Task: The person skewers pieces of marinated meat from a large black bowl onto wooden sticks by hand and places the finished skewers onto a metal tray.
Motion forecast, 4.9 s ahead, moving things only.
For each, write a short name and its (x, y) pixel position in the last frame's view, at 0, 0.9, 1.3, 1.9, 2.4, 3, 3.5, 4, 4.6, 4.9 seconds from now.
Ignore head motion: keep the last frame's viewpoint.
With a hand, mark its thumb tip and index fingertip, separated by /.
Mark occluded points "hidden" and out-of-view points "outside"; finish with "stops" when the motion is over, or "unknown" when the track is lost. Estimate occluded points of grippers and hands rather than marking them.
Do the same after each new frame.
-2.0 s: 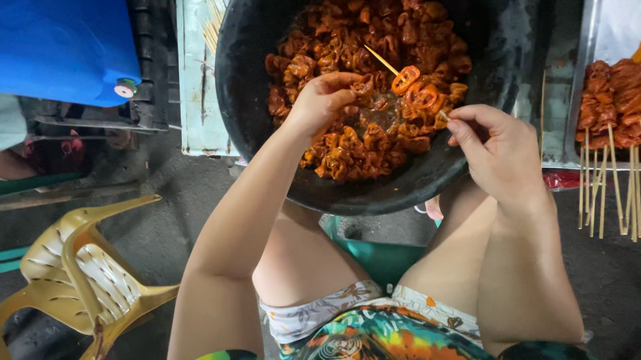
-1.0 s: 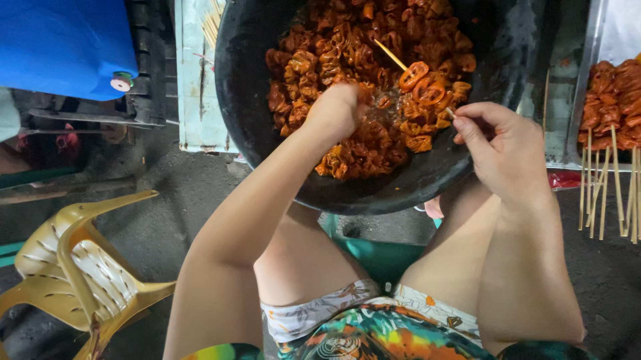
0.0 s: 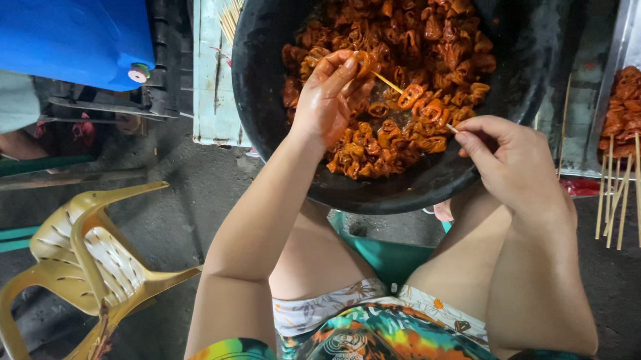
wooden skewer with meat: (421, 104) (407, 101) (405, 97) (403, 86) (456, 62) (423, 93) (416, 104) stops
ring-shaped marinated meat piece: (362, 64) (386, 83) (385, 80) (386, 71) (441, 41) (404, 78) (395, 90) (395, 86) (396, 76) (397, 71)
marinated meat piece: hidden hidden hidden hidden hidden (354, 60) (360, 67) (376, 74) stops
left hand: (350, 62)/(348, 57) (412, 102)/(410, 82) (408, 95)/(407, 77) (421, 101)/(418, 80) (412, 104)/(411, 104) (354, 68)/(353, 58) (353, 69)/(353, 60) (374, 81)/(377, 69) (387, 81)/(391, 73) (389, 83)/(393, 69)
right hand: (460, 137)/(459, 126) (446, 135)/(445, 129) (444, 137)/(441, 131) (443, 132)/(443, 126) (487, 116)/(487, 112) (468, 133)/(464, 124) (460, 138)/(456, 129) (453, 137)/(453, 129) (446, 142)/(445, 133) (449, 142)/(448, 134)

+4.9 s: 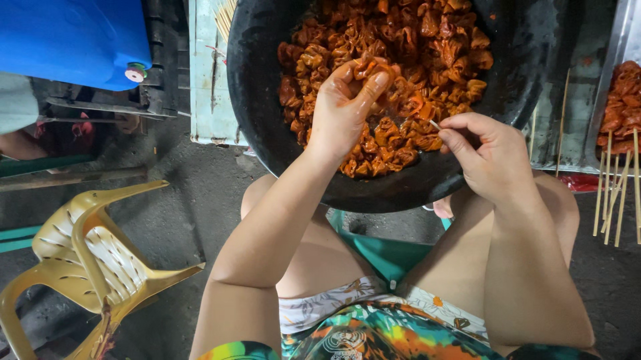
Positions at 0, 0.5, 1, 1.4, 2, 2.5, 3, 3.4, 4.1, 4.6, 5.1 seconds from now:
wooden skewer with meat: (405, 98) (409, 79) (365, 133) (369, 133) (392, 129) (426, 138) outside outside outside hidden hidden
marinated meat piece: (373, 70) (380, 41) hidden hidden hidden hidden hidden hidden hidden hidden hidden
left hand: (382, 75)/(386, 62) (378, 148)/(368, 118) (380, 154)/(369, 115) (382, 153)/(372, 122) (361, 132)/(366, 103) (385, 164)/(376, 150) (377, 160)/(367, 144) (373, 157)/(361, 144) (373, 155)/(367, 143) (389, 164)/(380, 154) (389, 162)/(384, 159)
right hand: (443, 134)/(441, 126) (443, 126)/(433, 129) (396, 170)/(397, 168) (398, 175)/(398, 174) (426, 188)/(417, 178) (465, 200)/(467, 185) outside outside outside (522, 113)/(521, 103) (550, 83)/(550, 81)

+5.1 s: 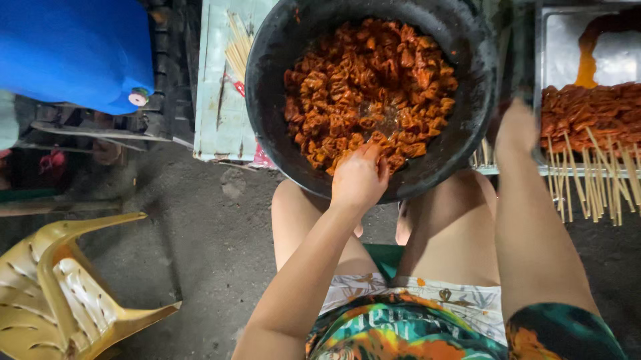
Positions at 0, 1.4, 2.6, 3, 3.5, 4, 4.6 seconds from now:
wooden skewer: hidden (402, 95) (424, 62) (407, 75) (405, 75) (399, 44) (432, 38)
left hand: (383, 159)/(378, 158) (343, 74)/(351, 68) (358, 127)/(354, 123) (349, 131)/(354, 119) (350, 129)/(353, 121) (359, 144)/(364, 132) (344, 117)/(349, 108)
right hand: (500, 103)/(500, 102) (441, 134)/(430, 117) (450, 116)/(445, 97) (436, 124)/(430, 104) (432, 129)/(425, 111) (426, 96)/(418, 91) (445, 91)/(437, 82)

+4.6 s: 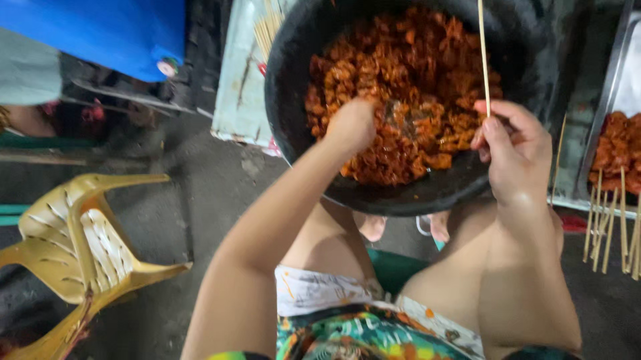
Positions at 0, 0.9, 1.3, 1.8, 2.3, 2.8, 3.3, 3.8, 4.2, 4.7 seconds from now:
wooden skewer: (484, 55) (482, 67) (459, 75) (429, 95) (438, 87) (433, 93) (419, 116) (412, 123) (412, 124) (404, 125)
marinated meat piece: hidden hidden hidden hidden hidden (378, 108) (362, 92) (356, 89) (363, 93) (363, 99)
left hand: (369, 125)/(376, 115) (412, 86)/(402, 82) (381, 88)/(379, 82) (375, 91)/(372, 84) (373, 137)/(379, 130) (377, 108)/(378, 99) (348, 92)/(354, 89) (345, 86)/(350, 84) (351, 89)/(354, 85) (364, 94)/(370, 86)
right hand: (487, 121)/(481, 108) (484, 121)/(481, 107) (480, 130)/(473, 117) (469, 141)/(462, 123) (476, 137)/(472, 121) (476, 140)/(470, 122) (468, 152)/(459, 135) (468, 158)/(455, 140) (465, 156)/(453, 137) (462, 162)/(448, 142)

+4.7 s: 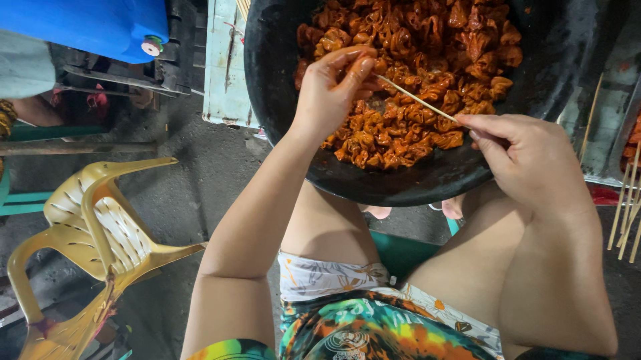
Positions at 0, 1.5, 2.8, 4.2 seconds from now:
wooden skewer: (413, 96) (404, 75) (442, 65) (423, 93)
marinated meat piece: (365, 68) (418, 86) (466, 87) (448, 106)
left hand: (366, 62)/(372, 52) (413, 91)/(429, 65) (370, 61)/(369, 43) (358, 50)/(364, 34)
right hand: (480, 137)/(463, 115) (450, 121)/(444, 107) (491, 115)/(486, 104) (477, 131)/(471, 118)

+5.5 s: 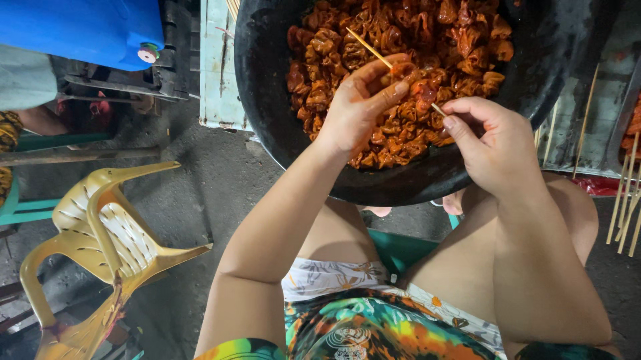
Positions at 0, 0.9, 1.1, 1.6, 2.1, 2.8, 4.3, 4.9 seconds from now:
wooden skewer: (397, 72) (401, 50) (442, 42) (426, 58) (409, 73) (404, 67) (451, 41) (440, 31)
marinated meat piece: (424, 95) (428, 76) (460, 67) (452, 82) (439, 91) (435, 89) (474, 65) (466, 61)
marinated meat piece: (403, 73) (408, 56) (446, 45) (434, 63) (417, 77) (421, 78) (456, 46) (449, 41)
marinated meat piece: hidden hidden hidden (367, 50) (347, 33) (404, 63) (439, 29) (435, 25)
left hand: (400, 89)/(403, 62) (390, 82)/(407, 58) (392, 99)/(398, 92) (364, 51)/(375, 36) (337, 40)/(339, 29) (397, 67)/(399, 46) (403, 96)/(400, 86) (382, 70)/(379, 63)
right hand: (447, 120)/(445, 110) (450, 103)/(450, 93) (478, 98)/(475, 87) (480, 107)/(475, 98) (465, 115)/(461, 103) (457, 114)/(455, 100) (490, 92)/(488, 83) (485, 91)/(483, 79)

